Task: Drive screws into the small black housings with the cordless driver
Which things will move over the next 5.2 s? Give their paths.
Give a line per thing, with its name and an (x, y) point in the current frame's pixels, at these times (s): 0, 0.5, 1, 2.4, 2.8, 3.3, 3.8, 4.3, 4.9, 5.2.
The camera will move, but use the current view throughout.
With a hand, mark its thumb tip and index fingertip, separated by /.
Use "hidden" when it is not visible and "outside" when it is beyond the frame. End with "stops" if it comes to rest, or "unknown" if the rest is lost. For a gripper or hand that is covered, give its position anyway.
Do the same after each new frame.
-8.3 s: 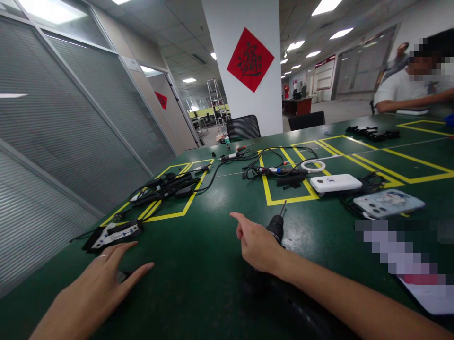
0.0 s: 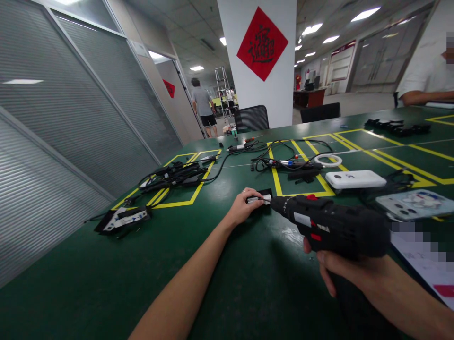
black and red cordless driver: (336, 233) (332, 239) (327, 247) (331, 244) stops
left hand: (263, 202)/(264, 198) (264, 205)/(264, 198) (263, 205)/(260, 188) stops
right hand: (316, 248)/(307, 251) (310, 255)/(308, 263) (309, 262)/(311, 264) (309, 260)/(303, 258) (313, 260)/(306, 257) (312, 258)/(307, 261) (311, 259)/(304, 258) (310, 261)/(306, 265) (311, 260)/(307, 265) unknown

